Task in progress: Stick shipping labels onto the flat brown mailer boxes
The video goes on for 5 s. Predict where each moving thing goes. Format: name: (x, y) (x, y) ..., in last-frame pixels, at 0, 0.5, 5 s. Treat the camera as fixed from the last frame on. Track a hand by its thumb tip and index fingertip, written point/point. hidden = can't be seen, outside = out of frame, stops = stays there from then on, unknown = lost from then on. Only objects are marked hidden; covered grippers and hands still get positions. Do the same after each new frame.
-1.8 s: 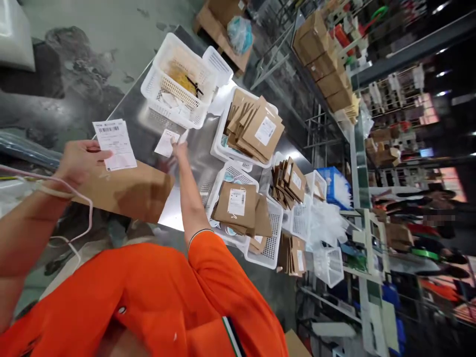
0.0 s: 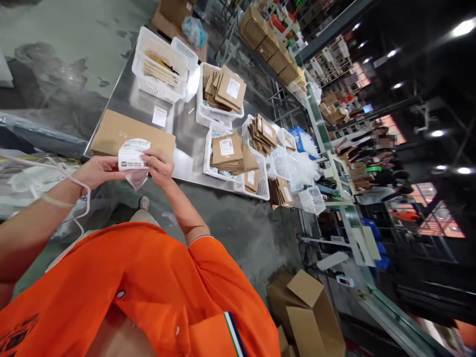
left hand: (131, 178)/(130, 167) (143, 169)/(138, 167) unknown
right hand: (140, 158)/(138, 162) (148, 165)/(147, 159) (181, 171)/(184, 168)

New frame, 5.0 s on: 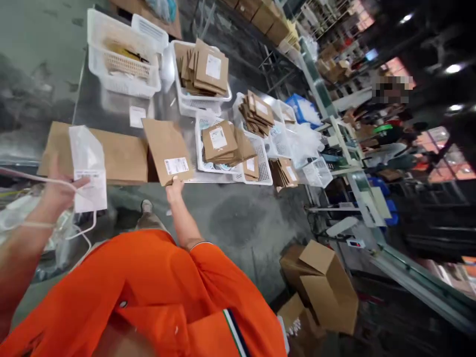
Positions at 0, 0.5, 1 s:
strip of shipping labels: hidden (96, 189) (113, 221)
flat brown mailer box: (168, 151) (171, 163) (171, 163)
right hand: (173, 175)/(175, 171) (123, 207)/(125, 194) (113, 217)/(113, 210)

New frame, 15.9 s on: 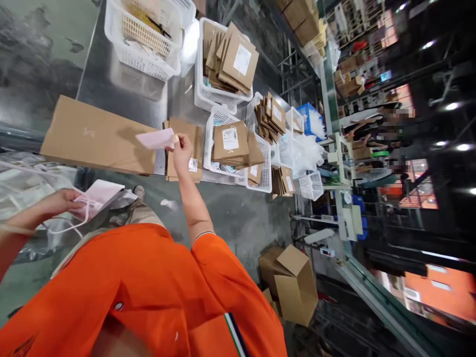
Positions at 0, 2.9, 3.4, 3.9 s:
strip of shipping labels: (97, 199) hidden (119, 170) (119, 211)
flat brown mailer box: hidden (194, 164) (184, 154) (184, 154)
single shipping label: (157, 139) (193, 171) (186, 171) (186, 171)
right hand: (168, 132)/(167, 138) (204, 176)/(206, 178) (123, 182)/(128, 172) (118, 203)/(119, 197)

